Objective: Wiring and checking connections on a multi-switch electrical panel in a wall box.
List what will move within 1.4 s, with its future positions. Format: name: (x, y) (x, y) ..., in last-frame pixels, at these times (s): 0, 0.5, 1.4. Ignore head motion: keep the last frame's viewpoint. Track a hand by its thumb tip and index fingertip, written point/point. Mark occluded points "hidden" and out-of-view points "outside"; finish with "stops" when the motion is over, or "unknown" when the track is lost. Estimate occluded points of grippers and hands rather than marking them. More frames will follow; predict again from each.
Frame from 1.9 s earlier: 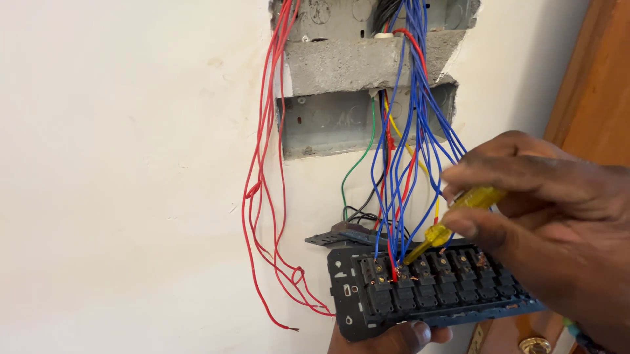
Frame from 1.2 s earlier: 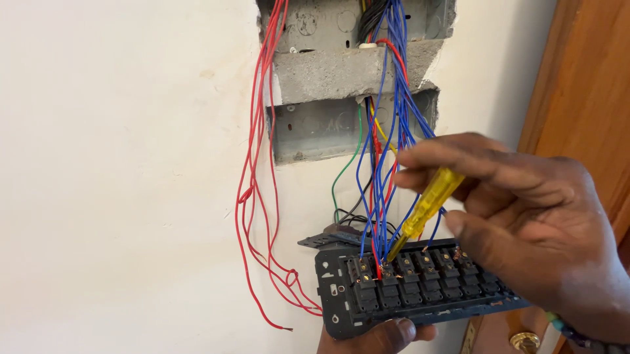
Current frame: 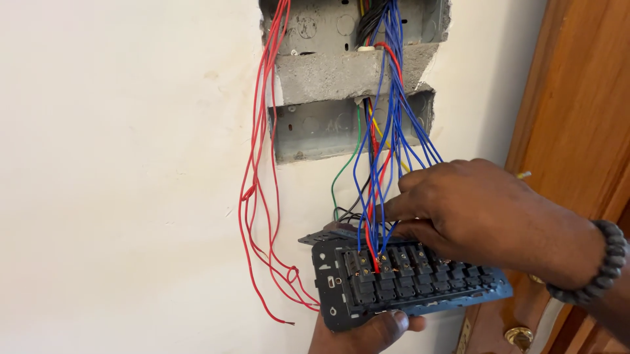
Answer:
yellow tester screwdriver: (520, 176) (494, 156) (430, 216)
left hand: (400, 314)/(392, 253) (396, 318)/(397, 262) (410, 288)/(409, 244)
right hand: (405, 235)/(391, 225) (476, 178)/(438, 169) (439, 225)/(432, 196)

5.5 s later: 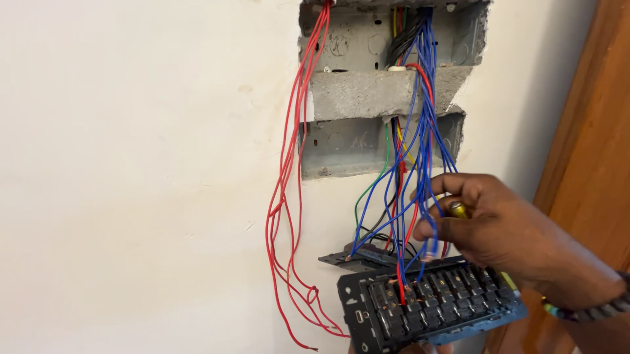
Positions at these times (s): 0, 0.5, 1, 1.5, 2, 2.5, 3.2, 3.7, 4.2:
yellow tester screwdriver: (468, 221) (550, 185) (492, 226) (499, 225) (499, 224) (500, 259) (483, 172) (509, 217) (517, 215)
bunch of blue wires: (423, 157) (418, 150) (410, 154) (433, 152) (439, 149) (448, 143) (421, 142) (428, 140) (428, 127)
right hand: (416, 228)/(420, 219) (505, 203)/(495, 180) (451, 233)/(449, 218) (461, 228)/(457, 236) (460, 231)/(463, 246) (460, 266)/(449, 259) (442, 171)/(434, 177) (453, 149)/(440, 166) (456, 152)/(455, 159)

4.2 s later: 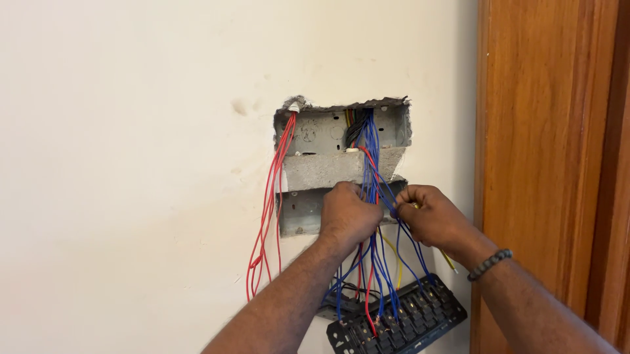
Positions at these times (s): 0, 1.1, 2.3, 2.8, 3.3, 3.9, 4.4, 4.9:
yellow tester screwdriver: (445, 257) (418, 248) (419, 241) (421, 244) (415, 247) (423, 241) (443, 248) (440, 192)
bunch of blue wires: (372, 192) (370, 189) (372, 192) (368, 190) (376, 194) (381, 199) (388, 197) (423, 176)
left hand: (374, 212)/(367, 211) (378, 211)/(367, 212) (386, 214)/(371, 213) (369, 211)/(351, 197) (372, 212)/(378, 209) (385, 206)/(383, 217) (380, 212)/(376, 223) (372, 211)/(371, 219)
right hand: (396, 209)/(396, 215) (390, 261)/(397, 268) (384, 202)/(376, 202) (382, 203)/(375, 204) (375, 203)/(369, 204) (379, 207)/(386, 191) (385, 213)/(384, 206) (442, 190)/(436, 171)

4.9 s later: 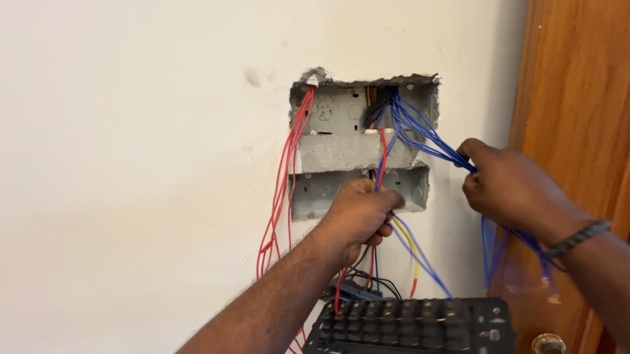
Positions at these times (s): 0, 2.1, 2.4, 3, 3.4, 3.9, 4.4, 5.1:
yellow tester screwdriver: (472, 177) (504, 213) (495, 216) (500, 304) (487, 315) (471, 329) outside hidden
bunch of blue wires: (453, 157) (456, 172) (452, 175) (435, 183) (413, 186) (407, 183) (378, 178) (402, 188)
right hand: (476, 175)/(469, 153) (469, 208)/(458, 199) (466, 224)/(460, 215) (459, 286)/(459, 307) (478, 325)/(466, 340) (420, 261)/(417, 261) (490, 301)/(471, 306) outside

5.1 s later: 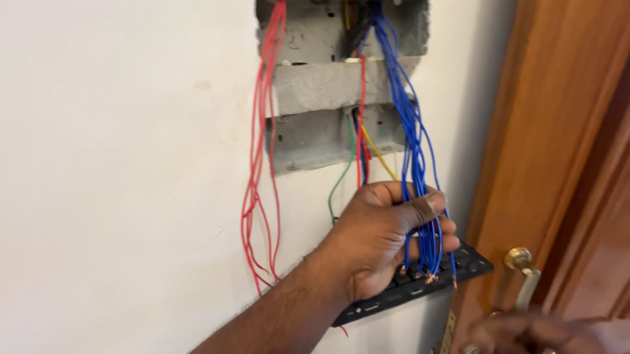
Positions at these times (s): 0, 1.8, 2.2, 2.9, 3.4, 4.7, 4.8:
black multi-switch panel: (408, 285) (408, 285) (408, 285) (408, 285) (395, 290) (405, 283) (407, 284)
yellow tester screwdriver: hidden hidden (538, 303) (491, 336) hidden hidden hidden
bunch of blue wires: (413, 148) (448, 136) (436, 146) (433, 142) (445, 146) (437, 144) (435, 144)
left hand: (437, 200)/(440, 209) (462, 194)/(463, 195) (470, 206)/(464, 211) (480, 203)/(472, 214) (474, 218)/(461, 223) (455, 218)/(439, 224) (453, 217)/(438, 225)
right hand: (484, 306)/(493, 307) (464, 307)/(459, 312) (502, 222)/(478, 235) (473, 258)/(467, 281) (451, 293)/(437, 285) (443, 295)/(426, 276) (448, 300)/(430, 280)

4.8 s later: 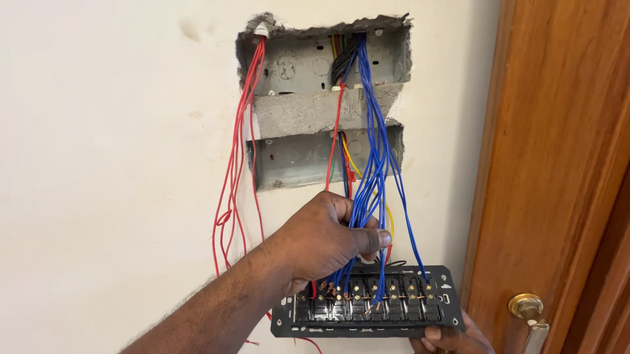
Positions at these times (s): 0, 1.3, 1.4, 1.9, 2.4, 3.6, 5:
black multi-switch panel: (367, 302) (372, 289) stops
yellow tester screwdriver: hidden hidden hidden (469, 306) (480, 290) (480, 292) (479, 296)
left hand: (386, 238)/(375, 244) (399, 240)/(385, 239) (411, 235)/(397, 226) (406, 232)/(393, 231) (386, 235)/(376, 222) (387, 233)/(385, 233) (389, 235)/(386, 235)
right hand: (429, 330)/(419, 306) (480, 326)/(472, 315) (461, 297)/(453, 287) (411, 242)/(406, 238) (400, 236)/(405, 237) stops

